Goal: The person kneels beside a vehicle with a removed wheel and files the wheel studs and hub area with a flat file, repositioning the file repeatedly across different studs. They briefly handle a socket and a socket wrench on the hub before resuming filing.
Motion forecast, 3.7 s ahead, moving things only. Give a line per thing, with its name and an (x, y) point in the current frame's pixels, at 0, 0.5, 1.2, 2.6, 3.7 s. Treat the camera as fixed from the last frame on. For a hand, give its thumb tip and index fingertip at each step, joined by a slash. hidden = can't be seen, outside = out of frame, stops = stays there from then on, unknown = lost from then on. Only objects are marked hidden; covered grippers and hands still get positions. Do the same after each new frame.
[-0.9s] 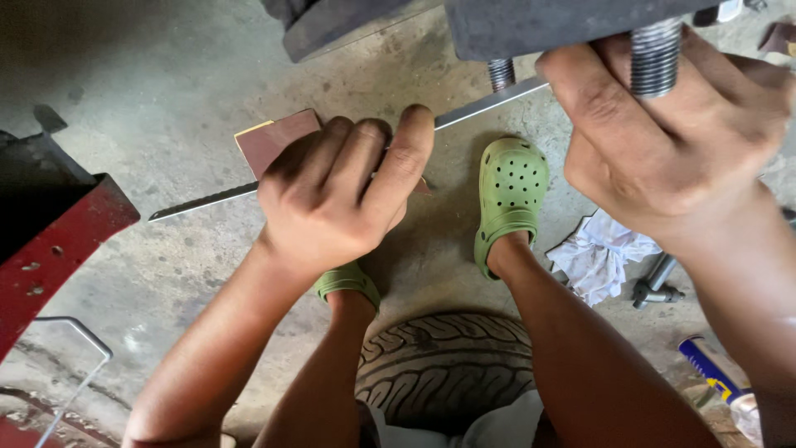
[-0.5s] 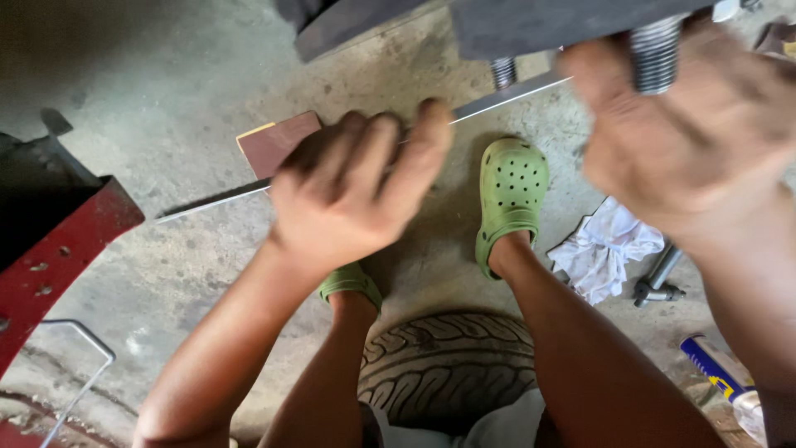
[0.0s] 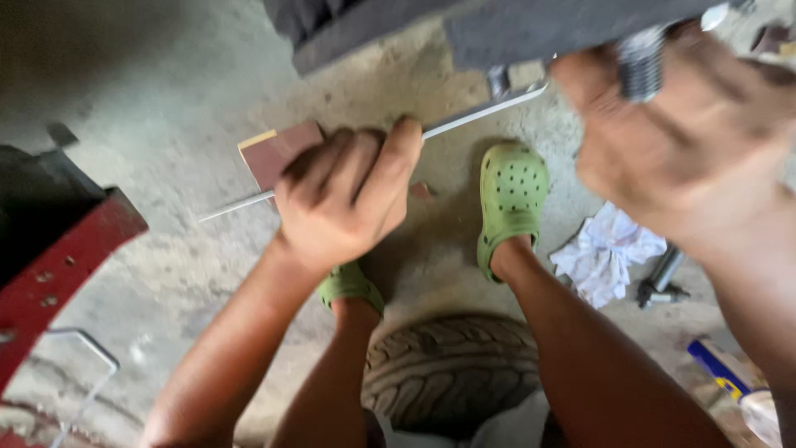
thin flat metal file: (373, 152) (314, 180) (362, 141) (355, 160) (321, 178)
left hand: (378, 135)/(415, 107) (366, 164)/(368, 141) (377, 144)/(415, 108) (367, 148)/(416, 105) (343, 166)/(373, 138)
right hand: (592, 99)/(557, 71) (574, 142)/(570, 128) (556, 155)/(556, 150) (539, 171)/(533, 159) (548, 163)/(549, 147)

